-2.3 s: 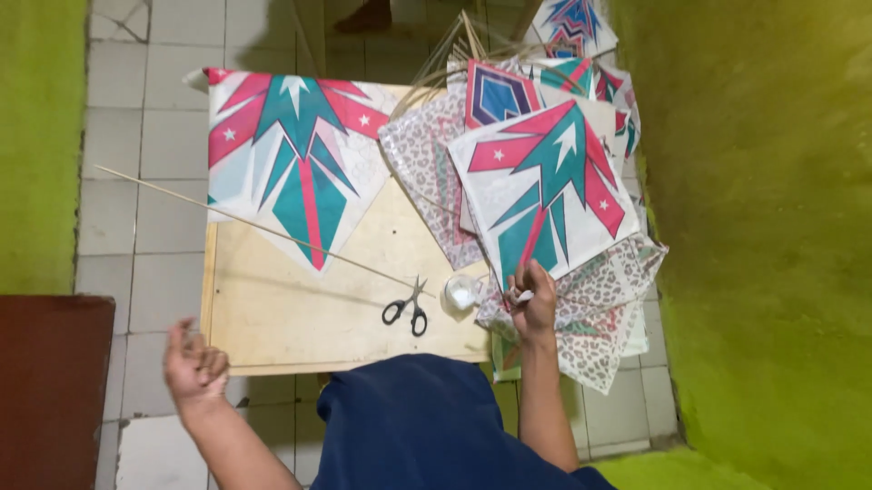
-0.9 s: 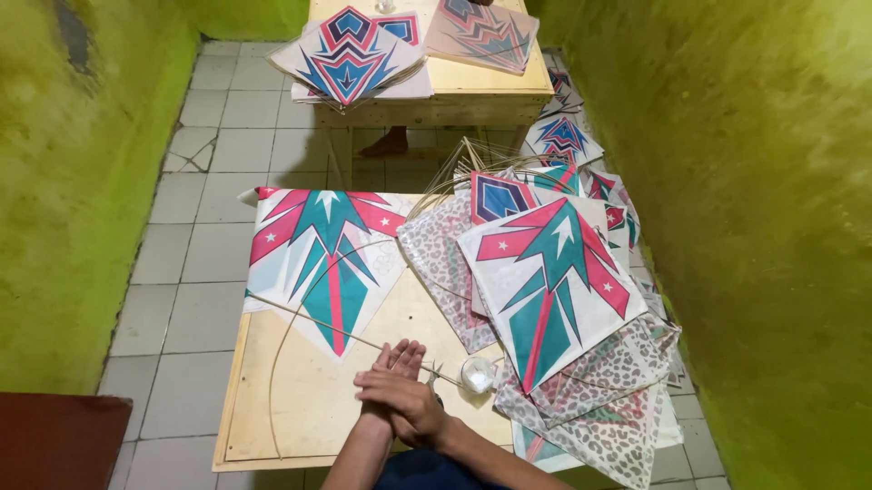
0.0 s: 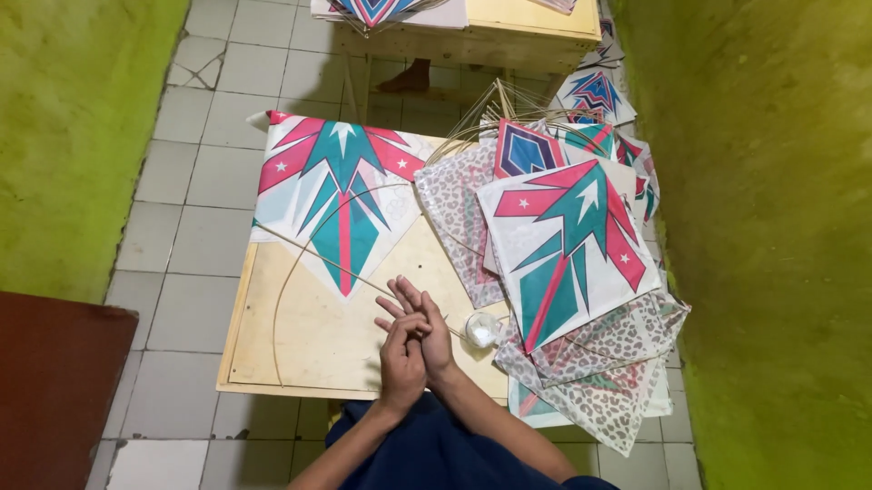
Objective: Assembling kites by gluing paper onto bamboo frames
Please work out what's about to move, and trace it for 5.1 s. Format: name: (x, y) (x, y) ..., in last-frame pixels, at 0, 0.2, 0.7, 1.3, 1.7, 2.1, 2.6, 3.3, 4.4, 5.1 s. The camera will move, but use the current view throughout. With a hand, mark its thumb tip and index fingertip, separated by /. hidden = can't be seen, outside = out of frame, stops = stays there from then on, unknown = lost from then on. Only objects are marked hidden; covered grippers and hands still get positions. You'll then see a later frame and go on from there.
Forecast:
small crumpled paper scrap: hidden (451, 363) (470, 359) (451, 346) (445, 345) (435, 341) (422, 336) (399, 333) (395, 324) (392, 332)
left hand: (414, 337)/(430, 327) (445, 352)/(441, 304) (465, 346)/(467, 332) (455, 341)/(446, 307) (445, 340)/(438, 324) (438, 344)/(439, 340) (412, 331)/(417, 333) (392, 326)/(392, 324) (375, 325)/(379, 323) (376, 335)/(371, 310)
right hand: (427, 293)/(402, 275) (451, 278)/(407, 265) (473, 273)/(460, 283) (441, 282)/(442, 284) (432, 291)/(430, 280) (437, 292)/(433, 297) (430, 295)/(427, 285) (440, 290)/(430, 286) (430, 301)/(426, 294) (429, 309)/(426, 302)

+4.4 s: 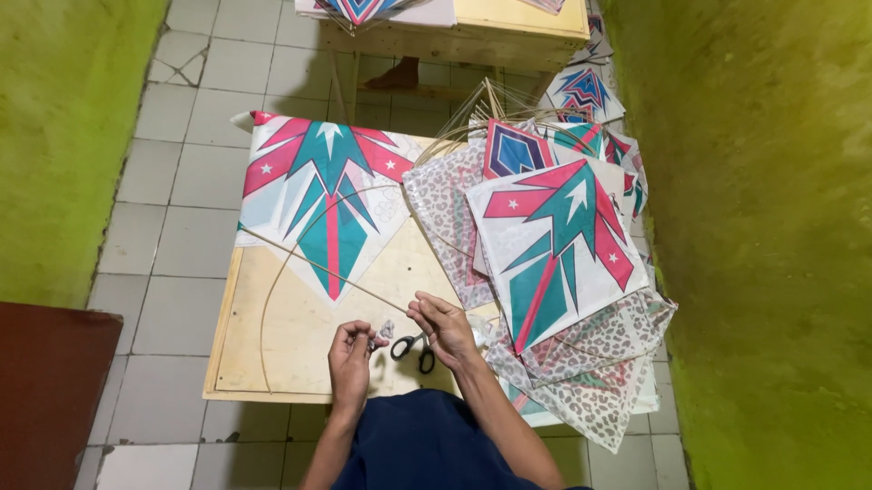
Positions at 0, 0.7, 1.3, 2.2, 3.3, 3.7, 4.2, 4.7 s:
bamboo kite frame with string: (332, 274) (332, 274) (332, 274) (332, 274) (332, 274) (332, 274) (332, 274) (341, 292)
small crumpled paper scrap: (386, 329) (383, 337) (188, 383) (182, 359) hidden hidden hidden hidden
left hand: (365, 331)/(370, 328) (366, 340)/(362, 315) (154, 397)/(162, 398) (137, 369)/(148, 376) (246, 323)/(241, 311) (266, 331)/(250, 312) (242, 318)/(239, 306) (240, 320)/(239, 309)
right hand: (421, 305)/(417, 298) (420, 313)/(418, 305) (440, 294)/(430, 315) (389, 310)/(385, 299) (370, 323)/(377, 314) (373, 334)/(372, 326) (376, 333)/(370, 328) (383, 343)/(389, 342)

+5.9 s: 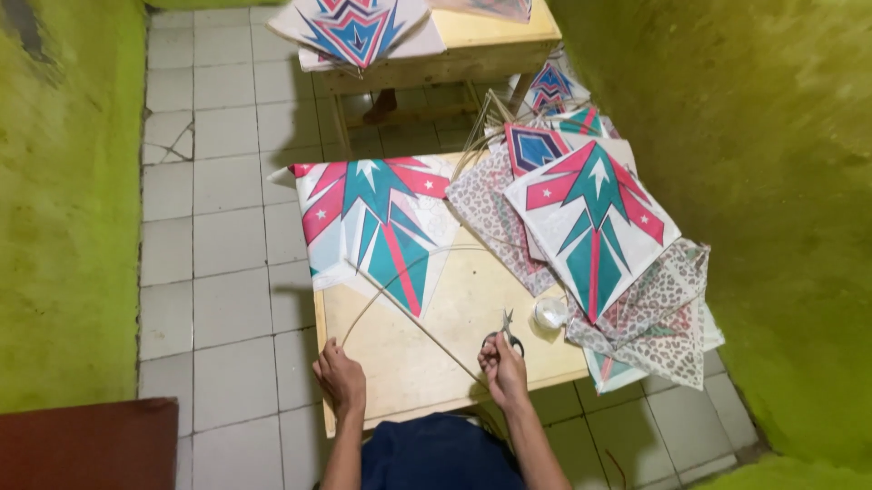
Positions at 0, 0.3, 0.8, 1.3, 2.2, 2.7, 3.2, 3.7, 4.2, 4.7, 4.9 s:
bamboo kite frame with string: (416, 323) (372, 302) (259, 379) (230, 354) (223, 375) (220, 381) (237, 360) (237, 354) (236, 349) (233, 342) (226, 345)
left hand: (338, 352)/(334, 341) (300, 366)/(299, 352) (186, 445)/(176, 427) (185, 467)/(170, 452) outside/(160, 483) outside (198, 480)/(182, 464) (203, 471)/(188, 456) (202, 463)/(187, 448) (199, 453)/(185, 438) (187, 461)/(171, 446)
right hand: (498, 335)/(488, 340) (497, 335)/(492, 325) (428, 317)/(430, 297) (409, 312)/(409, 305) (413, 312)/(412, 307) (425, 291)/(424, 287) (446, 302)/(453, 300) (462, 290)/(456, 295) (458, 294)/(469, 301) (432, 309)/(432, 298) (411, 331)/(418, 304)

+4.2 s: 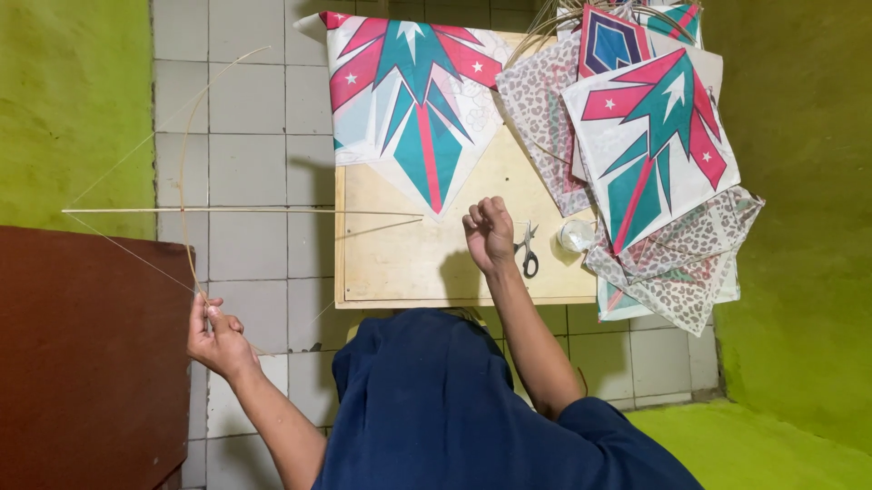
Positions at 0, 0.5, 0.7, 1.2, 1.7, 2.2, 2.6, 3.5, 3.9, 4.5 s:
bamboo kite frame with string: (245, 210) (243, 202) (236, 203) (225, 213) (226, 207) (230, 205) (223, 197) (288, 165) (349, 159) (396, 173)
left hand: (209, 309)/(195, 293) (206, 300)/(192, 284) (195, 305)/(180, 289) (191, 317)/(175, 302) (190, 312)/(174, 296) (190, 305)/(175, 288) (185, 300)/(170, 282) (246, 261)/(235, 244) (299, 249)/(289, 237) (349, 252)/(343, 238)
right hand: (485, 198)/(495, 208) (452, 209)/(454, 198) (426, 227)/(437, 202) (435, 197)/(439, 198) (449, 223)/(448, 219) (445, 220)/(453, 220) (452, 209)/(448, 211) (434, 219)/(436, 199) (439, 227)/(433, 196) (437, 206)/(436, 204)

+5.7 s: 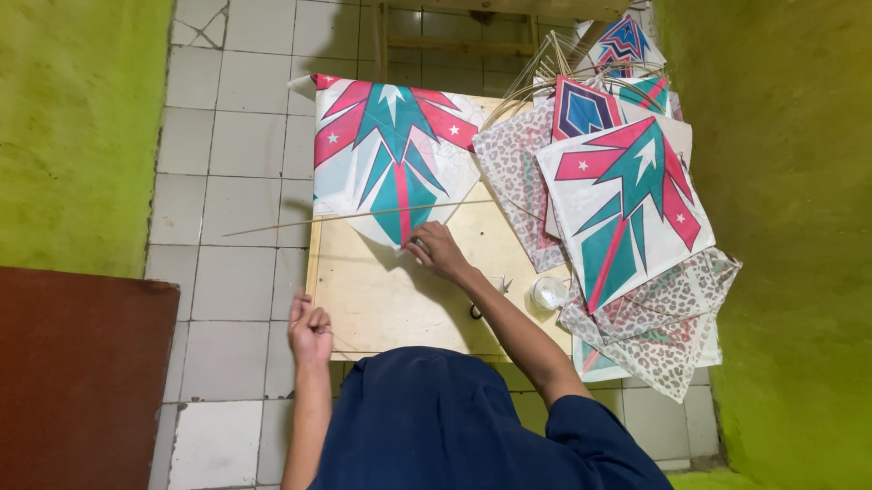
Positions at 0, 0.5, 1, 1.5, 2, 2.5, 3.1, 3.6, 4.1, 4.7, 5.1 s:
bamboo kite frame with string: (358, 215) (118, 311) (145, 256) (245, 235) (263, 221) (250, 227) (331, 231) (398, 241) (399, 244) (398, 211) (406, 234)
pink and teal kite paper sheet: (398, 163) (352, 152) (384, 166) (385, 231) (398, 229) (392, 248) (392, 248) (392, 248) (392, 248) (387, 247) (404, 248)
left hand: (304, 302)/(298, 288) (198, 321)/(181, 309) (222, 325)/(212, 310) (234, 300)/(227, 285) (238, 297)/(231, 283) (230, 312)/(222, 297) (269, 326)/(262, 311) (328, 307)/(322, 300) (287, 267)/(290, 270) (307, 257)/(302, 257) (348, 274)/(330, 262)
right hand: (406, 246)/(408, 242) (395, 136)/(394, 133) (510, 164)/(500, 160) (516, 252)/(507, 248) (500, 260)/(528, 245) (519, 233)/(563, 196) (542, 225)/(585, 197) (447, 268)/(446, 249) (446, 258)/(445, 253) (456, 246)/(455, 244) (448, 250)/(445, 247)

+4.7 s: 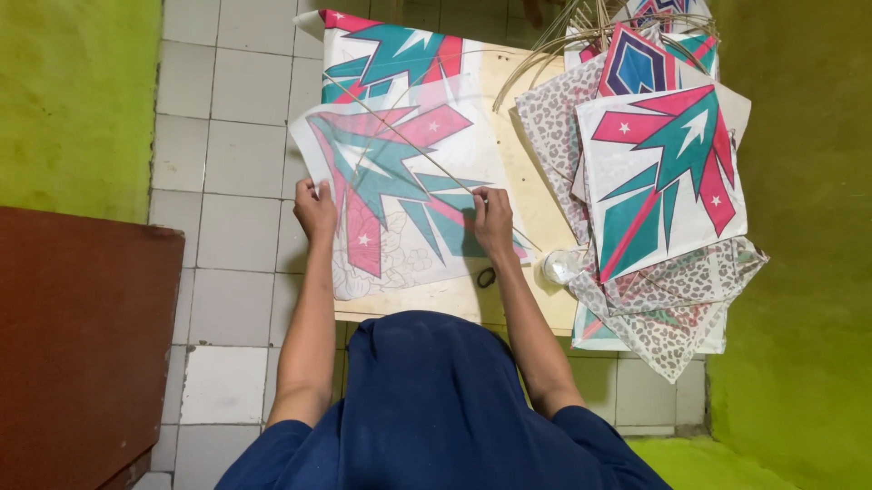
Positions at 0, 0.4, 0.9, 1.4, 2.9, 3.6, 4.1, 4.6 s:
bamboo kite frame with string: (422, 152) (428, 178) stops
pink and teal kite paper sheet: (406, 188) (423, 191) stops
black-handled scissors: (490, 274) (490, 274) (490, 274) (490, 274) (639, 337) (639, 310) stops
small clear glue cup: (560, 267) (560, 267) (560, 267) (560, 267) (560, 267) (588, 266) (642, 270) (641, 272)
left hand: (326, 184)/(320, 184) (364, 207)/(348, 193) (340, 204)/(332, 200) (330, 193)/(324, 196) (335, 206)/(329, 200) stops
right hand: (477, 195)/(476, 192) (468, 198)/(465, 195) (467, 205)/(465, 202) (470, 205)/(476, 192) (618, 333)/(624, 327) (573, 271)/(613, 247) (620, 267)/(686, 269) (552, 238)/(571, 237)

